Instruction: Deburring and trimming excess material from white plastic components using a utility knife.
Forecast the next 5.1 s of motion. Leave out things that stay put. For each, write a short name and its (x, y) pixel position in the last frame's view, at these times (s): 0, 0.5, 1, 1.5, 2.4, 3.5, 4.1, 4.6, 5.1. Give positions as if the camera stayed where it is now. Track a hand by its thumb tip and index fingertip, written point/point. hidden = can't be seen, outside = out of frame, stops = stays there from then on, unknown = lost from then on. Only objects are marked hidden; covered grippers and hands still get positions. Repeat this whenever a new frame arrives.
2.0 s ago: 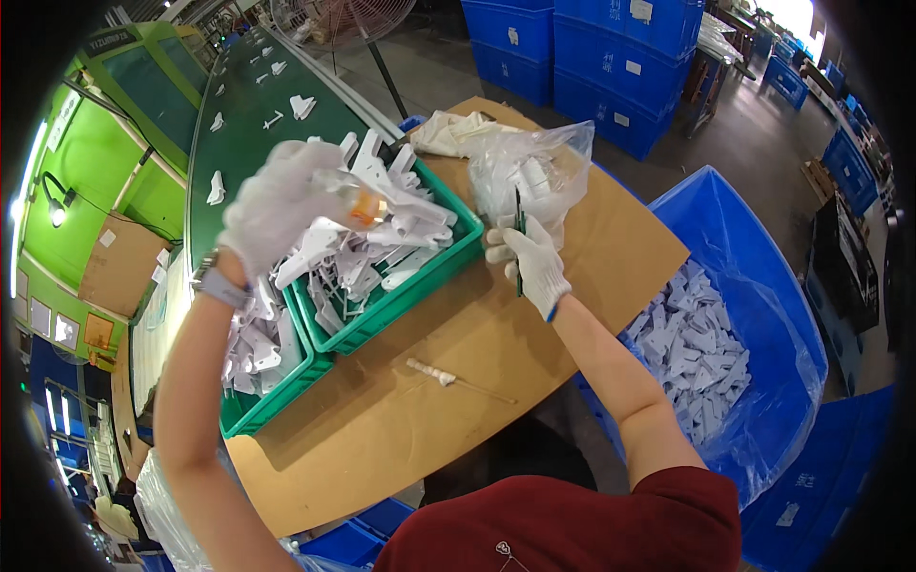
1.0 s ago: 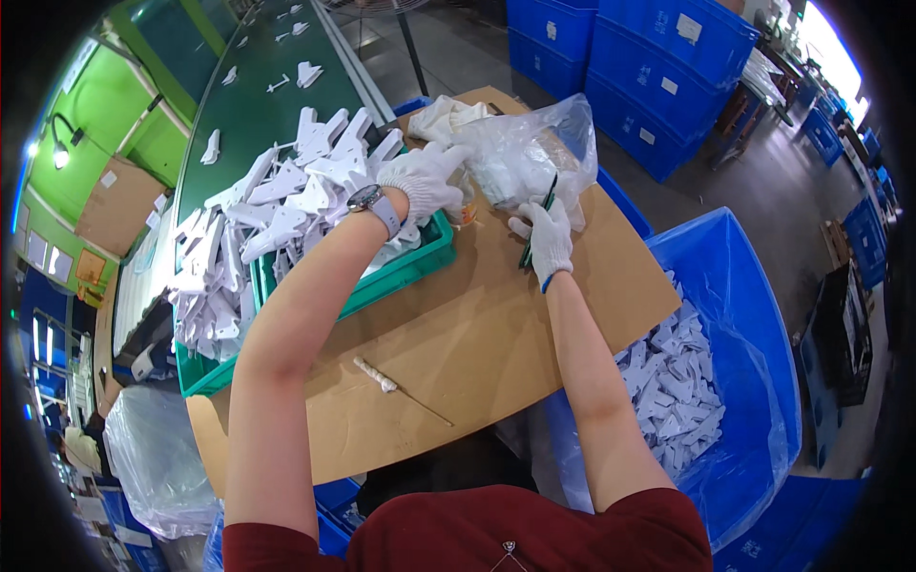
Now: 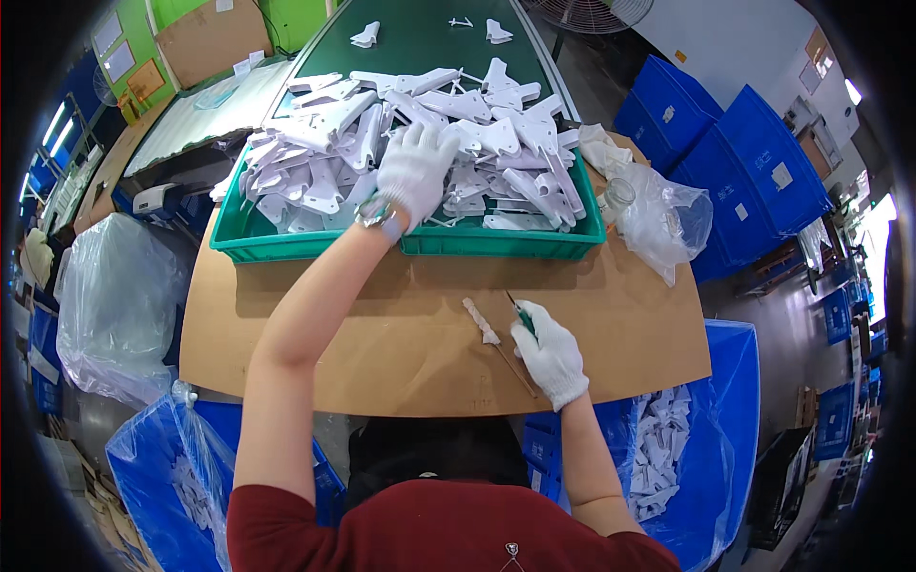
green utility knife: (524, 317) (554, 342) (506, 352) (496, 344) (519, 348) (540, 330) (561, 152) (587, 316) (562, 344)
cloth-wrapped swab stick: (495, 343) (495, 343) (495, 343) (495, 343) (510, 325) (556, 327) stops
white plastic bracket: (426, 126) (440, 176) (467, 321) (464, 315) (407, 333) (672, 371) hidden hidden hidden
white plastic bracket: hidden hidden hidden hidden hidden hidden hidden (512, 327) (494, 343)
left hand: (439, 166)/(451, 142) (429, 215)/(428, 147) (496, 363)/(460, 287) (495, 353)/(445, 281) (385, 318)/(394, 319) (654, 407)/(652, 376) (511, 331)/(515, 301) (505, 350)/(506, 317) (456, 341)/(475, 315)
right hand: (517, 329)/(519, 308) (538, 354)/(546, 328) (509, 368)/(505, 332) (507, 363)/(499, 329) (511, 361)/(513, 328) (541, 348)/(553, 323) (554, 163)/(565, 148) (555, 318)/(561, 281) (555, 363)/(560, 327)

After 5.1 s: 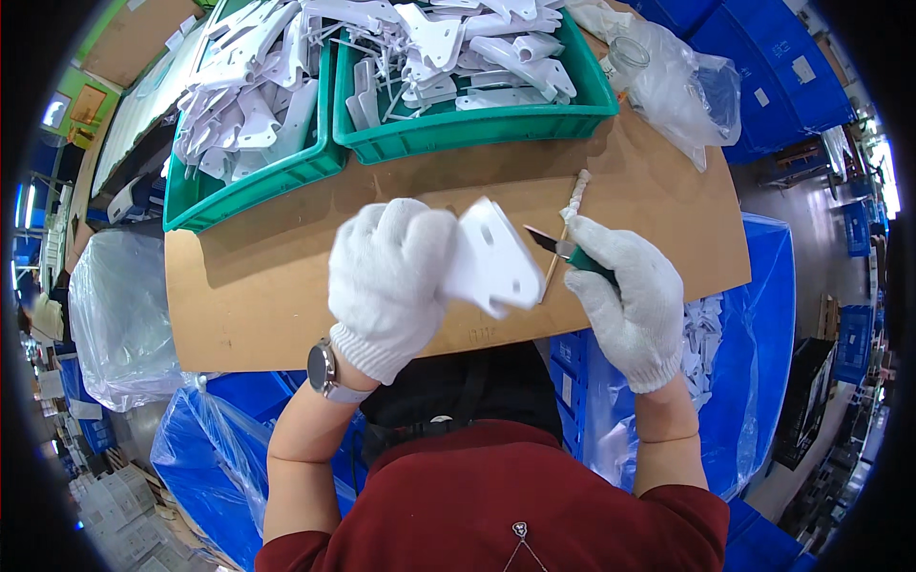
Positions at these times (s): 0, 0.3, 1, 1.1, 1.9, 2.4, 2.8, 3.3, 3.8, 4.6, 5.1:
green utility knife: (575, 256) (536, 264) (506, 252) (506, 252) (562, 225) (507, 303) (661, 269) (685, 262) (646, 233) (520, 266) (491, 266)
cloth-wrapped swab stick: (565, 226) (565, 226) (565, 226) (565, 226) (550, 204) (487, 260) (649, 222) (681, 238) (637, 222) (611, 225) (611, 225)
white plastic bracket: (484, 260) (474, 224) (453, 210) (451, 211) (370, 254) (386, 242) (472, 216) hidden hidden hidden hidden
white plastic bracket: hidden hidden hidden hidden hidden hidden hidden hidden (551, 56) (455, 246) (448, 233)
left hand: (435, 264)/(451, 228) (502, 280)/(455, 176) (491, 258)/(420, 166) (494, 256)/(418, 167) (344, 266)/(334, 249) (385, 247)/(359, 231) (492, 235)/(491, 203) (604, 157)/(619, 133) (540, 68)/(519, 55) (505, 290)/(448, 193) (503, 280)/(427, 191)
right hand: (569, 281)/(570, 233) (538, 287)/(538, 234) (517, 275)/(510, 227) (517, 274)/(512, 225) (562, 240)/(563, 217) (491, 314)/(495, 289) (639, 256)/(648, 227) (675, 262)/(686, 236) (630, 245)/(646, 210) (533, 283)/(518, 230) (516, 292)/(499, 253)

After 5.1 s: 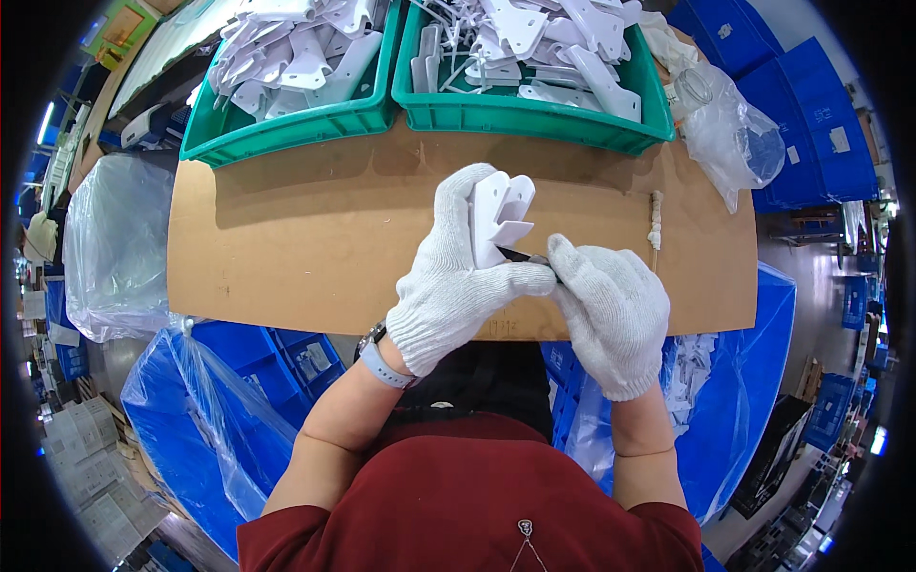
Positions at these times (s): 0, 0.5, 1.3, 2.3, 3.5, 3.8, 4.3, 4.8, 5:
green utility knife: (538, 262) (655, 242) (542, 310) (634, 119) (562, 257) (546, 255) (543, 240) (661, 255) (615, 297)
cloth-wrapped swab stick: (655, 247) (655, 247) (534, 267) hidden (669, 256) (669, 256) (669, 256) (661, 247) (608, 259)
white plastic bracket: (498, 219) (416, 219) (436, 230) hidden hidden hidden hidden hidden hidden
white plastic bracket: hidden hidden hidden (607, 79) (504, 197) (505, 202) (499, 197) (452, 222) (466, 220)
left hand: (546, 278)/(482, 171) (451, 248)/(445, 159) (425, 231)/(403, 215) (557, 211)/(568, 196) (552, 273)/(498, 146) (528, 277)/(490, 149) (538, 255)/(488, 146) (434, 222)/(435, 197) (423, 209)/(433, 207)
right hand: (554, 292)/(553, 250) (637, 257)/(653, 233) (533, 312)/(528, 283) (627, 130)/(637, 112) (573, 282)/(584, 226) (561, 283)/(560, 234) (555, 270)/(560, 219) (656, 262)/(669, 244) (593, 292)/(603, 251)

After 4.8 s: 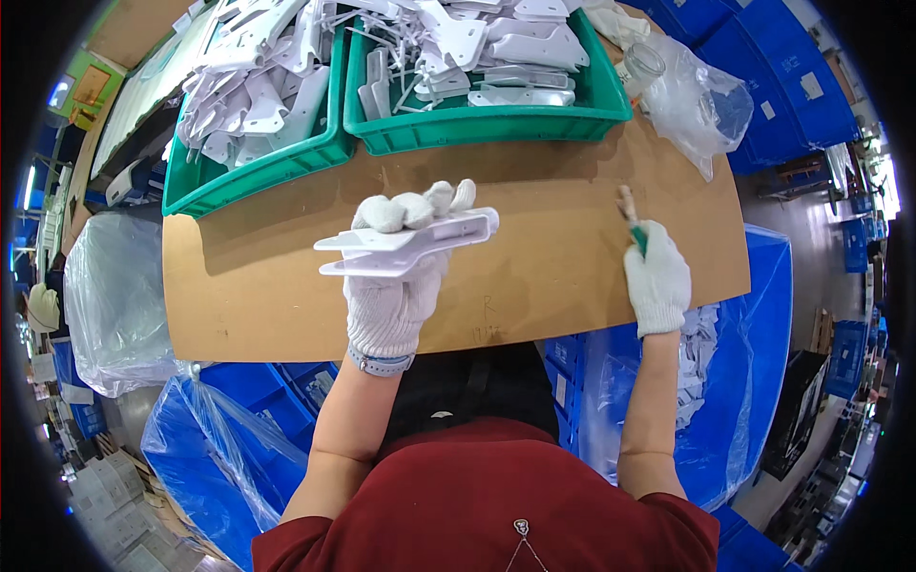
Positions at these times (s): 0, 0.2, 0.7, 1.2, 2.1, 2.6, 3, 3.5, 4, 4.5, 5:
green utility knife: (638, 237) (587, 288) (514, 287) (736, 277) hidden hidden hidden (442, 139) (553, 106) (502, 235) (461, 241)
cloth-wrapped swab stick: (635, 229) (566, 254) (509, 258) (780, 276) (587, 262) stops
white plastic bracket: (408, 245) (421, 240) (434, 230) (650, 282) hidden hidden hidden hidden hidden hidden hidden
white plastic bracket: hidden hidden hidden hidden hidden hidden (387, 24) (396, 140) (366, 196) (412, 206) (412, 206)
left hand: (391, 247)/(388, 224) (379, 237)/(388, 234) (435, 245)/(403, 209) (647, 296)/(653, 276) (355, 266)/(372, 241) (353, 247)/(368, 219) (334, 231)/(332, 186) (392, 199)/(354, 117) (381, 238)/(393, 159) (464, 261)/(386, 158) (449, 256)/(381, 161)
right hand: (634, 245)/(644, 224) (565, 287)/(566, 246) (501, 302)/(499, 275) (727, 286)/(749, 262) (437, 36)/(435, 12) (426, 1)/outside (452, 22)/outside (458, 117)/(412, 93) (533, 119)/(544, 79) (512, 253)/(501, 193) (484, 264)/(455, 220)

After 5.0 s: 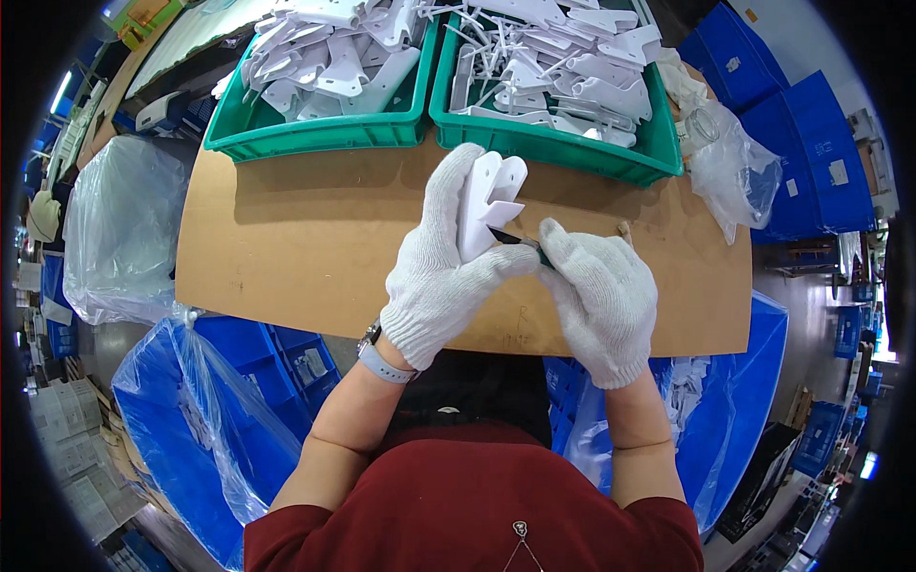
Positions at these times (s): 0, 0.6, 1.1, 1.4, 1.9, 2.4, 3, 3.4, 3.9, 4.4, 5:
green utility knife: (532, 249) (630, 268) (545, 327) (546, 324) (759, 364) (665, 230) (642, 277) (618, 321) (551, 272) (549, 261) (619, 284)
cloth-wrapped swab stick: (625, 235) (625, 235) (554, 280) (558, 287) (771, 342) (651, 258) (651, 258) (651, 258) (651, 258) (651, 258) (611, 262)
white plastic bracket: (488, 204) (420, 227) (460, 243) (462, 240) (653, 324) hidden hidden hidden hidden hidden hidden
white plastic bracket: hidden hidden hidden hidden hidden hidden (597, 122) (517, 209) (519, 225) (513, 222) (460, 229)
left hand: (512, 260)/(467, 154) (443, 253)/(435, 188) (422, 238)/(437, 234) (424, 226)/(429, 224) (653, 351)/(664, 334) (582, 285)/(593, 269) (499, 195)/(533, 191) (536, 253)/(522, 169) (545, 294)/(513, 171) (546, 275)/(502, 176) (424, 216)/(433, 205)
right hand: (544, 275)/(538, 228) (620, 285)/(635, 255) (538, 323)/(539, 284) (531, 323)/(538, 298) (750, 352)/(763, 335) (658, 241)/(667, 218) (594, 143)/(595, 112) (587, 307)/(602, 260) (569, 300)/(567, 251) (574, 298)/(566, 247) (602, 290)/(615, 257)

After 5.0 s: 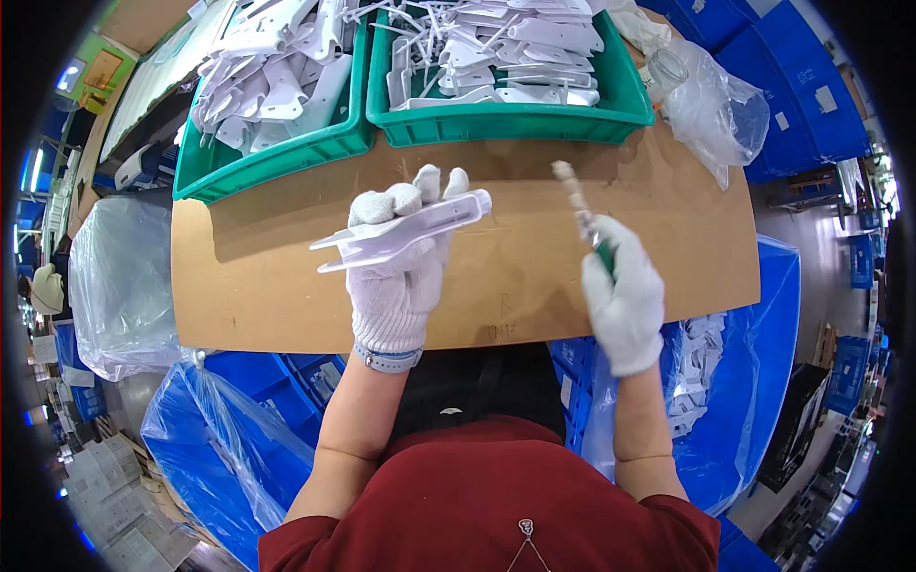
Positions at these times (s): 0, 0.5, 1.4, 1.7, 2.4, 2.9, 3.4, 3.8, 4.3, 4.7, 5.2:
green utility knife: (603, 253) (558, 274) (588, 106) (596, 92) (618, 56) (635, 29) (571, 225) (517, 237) (545, 236) (597, 234) (570, 285)
cloth-wrapped swab stick: (588, 232) (543, 240) (629, 217) (629, 217) (629, 217) (629, 217) (629, 217) (629, 217) (629, 217) (584, 217) (548, 248)
white plastic bracket: (404, 232) (429, 224) hidden hidden hidden hidden hidden hidden hidden hidden hidden
white plastic bracket: hidden hidden hidden hidden hidden (549, 53) (484, 203) (474, 198) (447, 209) (407, 232) (441, 230)
left hand: (365, 226)/(369, 214) (439, 242)/(396, 203) (542, 245)/(556, 228) (476, 226)/(494, 205) (485, 211)/(493, 188) (492, 194)/(458, 134) (534, 272)/(473, 151) (531, 256)/(457, 145) (510, 248)/(432, 149) (414, 248)/(392, 203) (450, 244)/(425, 210)
right hand: (585, 263)/(592, 225) (545, 268)/(548, 237) (588, 124)/(591, 96) (542, 70)/(541, 56) (555, 74)/(546, 62) (592, 50)/(584, 29) (575, 241)/(580, 184) (543, 264)/(525, 218) (547, 264)/(539, 216) (594, 245)/(592, 215) (556, 282)/(554, 251)

